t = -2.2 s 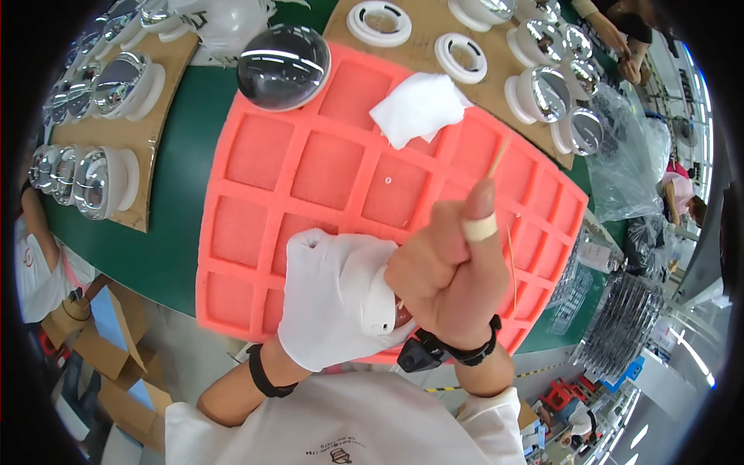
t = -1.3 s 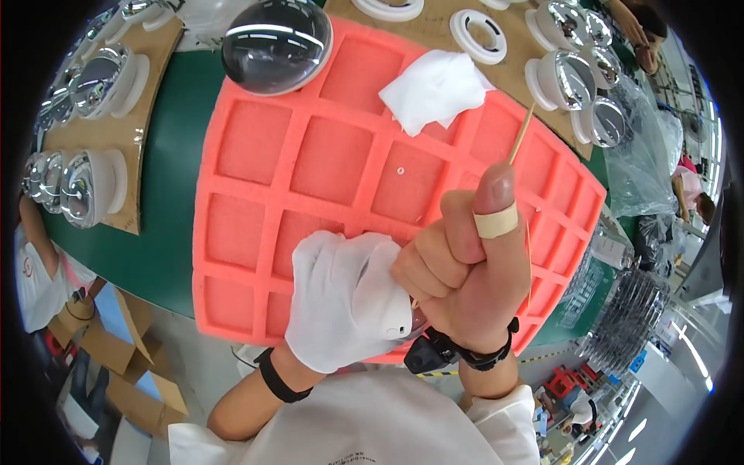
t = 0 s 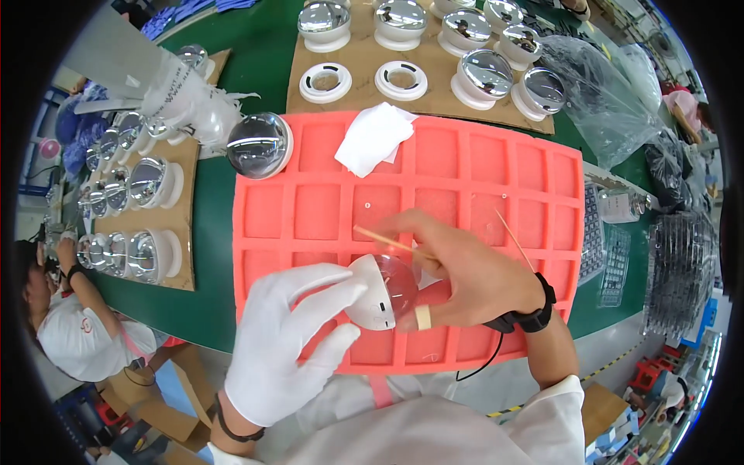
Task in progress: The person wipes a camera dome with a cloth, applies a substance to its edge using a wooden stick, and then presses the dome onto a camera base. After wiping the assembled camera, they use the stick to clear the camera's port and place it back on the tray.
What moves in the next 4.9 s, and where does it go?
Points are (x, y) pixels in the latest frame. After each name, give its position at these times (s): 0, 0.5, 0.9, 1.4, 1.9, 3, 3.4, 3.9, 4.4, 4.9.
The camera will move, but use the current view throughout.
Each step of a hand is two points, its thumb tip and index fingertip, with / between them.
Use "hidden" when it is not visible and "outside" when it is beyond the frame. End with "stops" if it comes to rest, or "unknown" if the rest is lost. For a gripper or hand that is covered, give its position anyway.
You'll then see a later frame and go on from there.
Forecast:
white camera with clear dome: (381, 292) (375, 299) (366, 309) (356, 303) (372, 299) (370, 308) (370, 311) (374, 311) (386, 306) (381, 295)
thin wooden stick: (407, 248) (356, 262) (348, 265) (342, 261) (362, 257) (370, 274) (368, 274) (370, 274) (388, 266) hidden
left hand: (340, 335)/(354, 290) (346, 325)/(361, 290) (339, 332)/(357, 311) (334, 308)/(336, 299) (340, 303)/(338, 294) (324, 342)/(333, 338) (341, 368)/(344, 351) (336, 393)/(345, 392) (369, 420)/(370, 419) (312, 325)/(302, 316)
right hand: (404, 316)/(392, 240) (380, 340)/(357, 262) (366, 347)/(357, 264) (359, 339)/(355, 262) (372, 337)/(371, 257) (383, 343)/(366, 266) (388, 345)/(366, 265) (393, 347)/(361, 268) (391, 355)/(380, 262) (390, 351)/(376, 243)

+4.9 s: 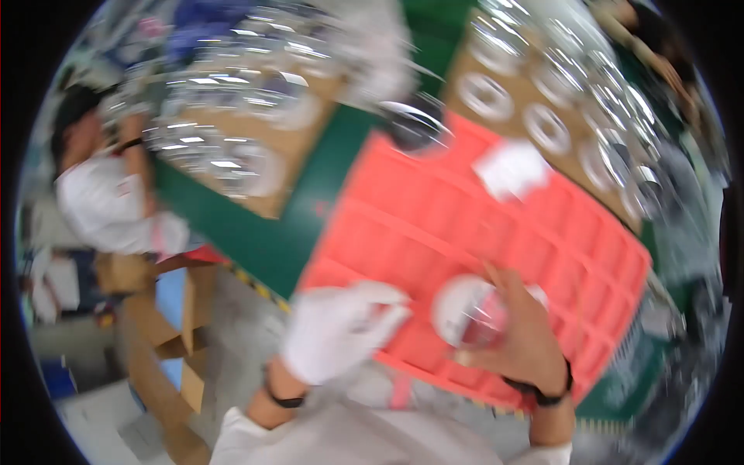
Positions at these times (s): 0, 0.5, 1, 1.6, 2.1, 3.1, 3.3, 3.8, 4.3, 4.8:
white camera with clear dome: (470, 313) (485, 309) (499, 306) (493, 318) (474, 320) (484, 321) (486, 323) (477, 326) (474, 329) (478, 335)
thin wooden stick: hidden hidden hidden (558, 282) (568, 274) (524, 287) (520, 294) (505, 326) (494, 335) (496, 339)
left hand: (401, 311)/(397, 299) (441, 302)/(439, 287) (491, 299)/(500, 290) (491, 351)/(499, 286) (467, 354)/(495, 300) (474, 364)/(501, 300) (480, 368)/(492, 291) (462, 372)/(505, 309) (477, 353)/(504, 299) (473, 351)/(506, 302)
right hand: (453, 364)/(485, 266) (489, 329)/(509, 261) (476, 322)/(494, 270) (550, 285)/(530, 268) (583, 256)/(548, 262) (549, 294)/(538, 276) (559, 304)/(551, 285) (513, 327)/(511, 320) (495, 339)/(506, 337) (500, 339)/(510, 340)

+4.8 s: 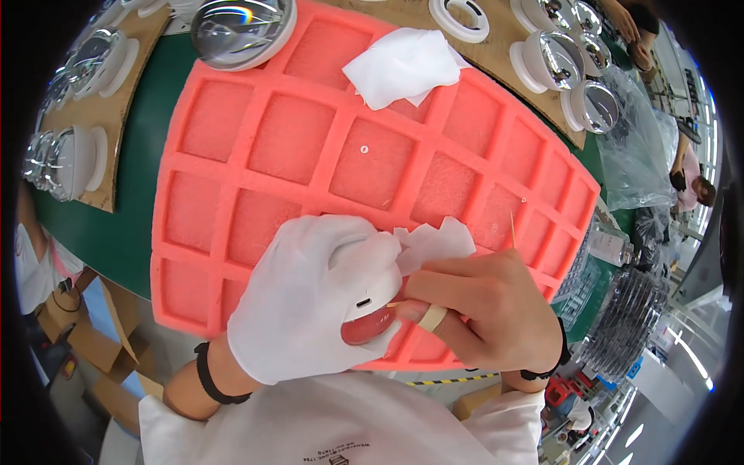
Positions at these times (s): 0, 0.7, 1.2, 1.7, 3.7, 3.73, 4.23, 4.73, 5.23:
thin wooden stick: (395, 305) (383, 311) (385, 311) (387, 313) (382, 314) (382, 312) (368, 320) (369, 323) (386, 312)
left hand: (373, 315)/(399, 252) (379, 322)/(396, 247) (382, 323)/(392, 254) (386, 329)/(396, 259) (381, 327)/(389, 247) (381, 328)/(388, 247) (388, 330)/(386, 242) (382, 323)/(386, 251) (385, 316)/(388, 236)
right hand: (401, 305)/(418, 303) (402, 313)/(409, 314) (398, 313)/(415, 316) (402, 311)/(413, 319) (399, 319)/(402, 328) (398, 317)/(400, 326) (395, 315)/(389, 318) (393, 325)/(389, 331) (405, 312)/(402, 317)

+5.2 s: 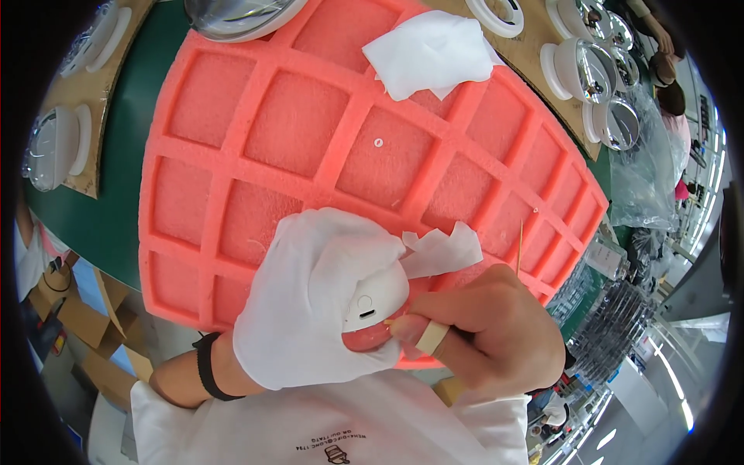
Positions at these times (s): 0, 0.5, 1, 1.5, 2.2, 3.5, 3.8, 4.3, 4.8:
white camera with clear dome: (372, 305) (371, 300) (376, 300) (370, 299) (370, 298) (371, 294) (367, 295) (373, 310) (358, 295)
thin wooden stick: (389, 322) (377, 323) (389, 318) (383, 318) (380, 316) (378, 313) (423, 283) (396, 229) (363, 166)
left hand: (385, 319)/(400, 245) (387, 318)/(407, 245) (387, 315)/(400, 249) (380, 312)/(396, 248) (386, 312)/(391, 249) (391, 317)/(390, 242) (390, 316)/(391, 242) (361, 346)/(390, 292) (378, 315)/(368, 270)
right hand: (410, 324)/(405, 327) (405, 328)/(391, 324) (417, 317)/(403, 317) (415, 318)/(404, 320) (411, 310)/(411, 313) (409, 318)/(404, 325) (418, 281)/(413, 273) (566, 309)/(590, 226) (533, 229)/(525, 208)

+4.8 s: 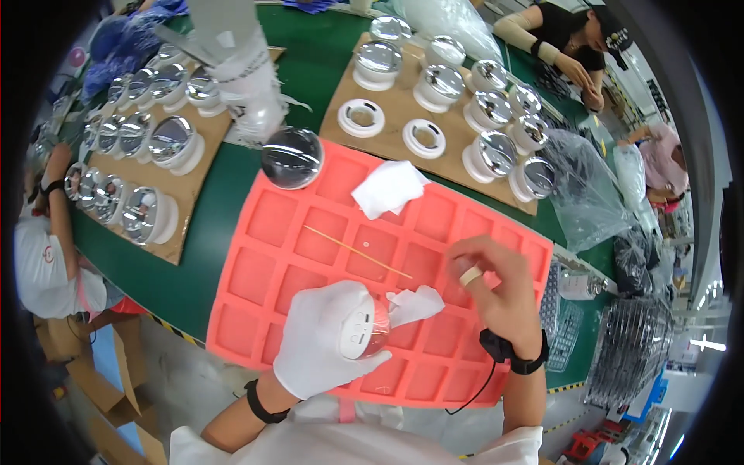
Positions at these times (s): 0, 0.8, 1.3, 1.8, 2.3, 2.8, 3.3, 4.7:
white camera with clear dome: (364, 328) (357, 322) (369, 323) (360, 328) (356, 352) (354, 358) (350, 356) hidden
thin wooden stick: (358, 252) (311, 268) (392, 227) (420, 251) (397, 229) (391, 212) (392, 225) hidden
left hand: (380, 348)/(366, 305) (369, 374)/(373, 327) (372, 347)/(370, 293) (379, 352)/(368, 295) (373, 360)/(361, 308) (375, 359)/(365, 308) (383, 350)/(370, 297) (387, 355)/(377, 299)
right hand: (464, 266)/(453, 255) (329, 274)/(329, 261) (408, 245)/(380, 218) (443, 208)/(436, 264) (409, 203)/(401, 283) (397, 217)/(395, 287) (412, 214)/(398, 267) (349, 271)/(331, 299)

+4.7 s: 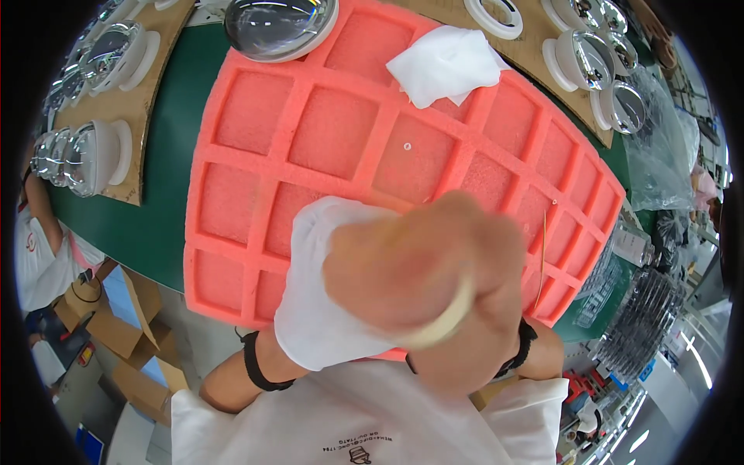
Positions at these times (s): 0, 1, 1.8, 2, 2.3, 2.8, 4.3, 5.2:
white camera with clear dome: hidden (395, 297) (401, 314) (407, 289) (396, 299) (395, 294) hidden (394, 296)
thin wooden stick: hidden (517, 206) (567, 333) (501, 243) (524, 241) (514, 211) (489, 282) (464, 169)
left hand: (425, 317)/(418, 236) (418, 298)/(416, 240) (414, 297)/(419, 242) (417, 283)/(420, 234) (417, 294)/(415, 237) (418, 285)/(412, 235) (406, 295)/(408, 241) (396, 281)/(405, 238)
right hand: (417, 289)/(359, 329) (595, 165)/(515, 236) (612, 226)/(505, 295) (616, 210)/(490, 290) (607, 204)/(489, 285) (595, 157)/(492, 262) (460, 265)/(420, 321) (532, 95)/(472, 163)

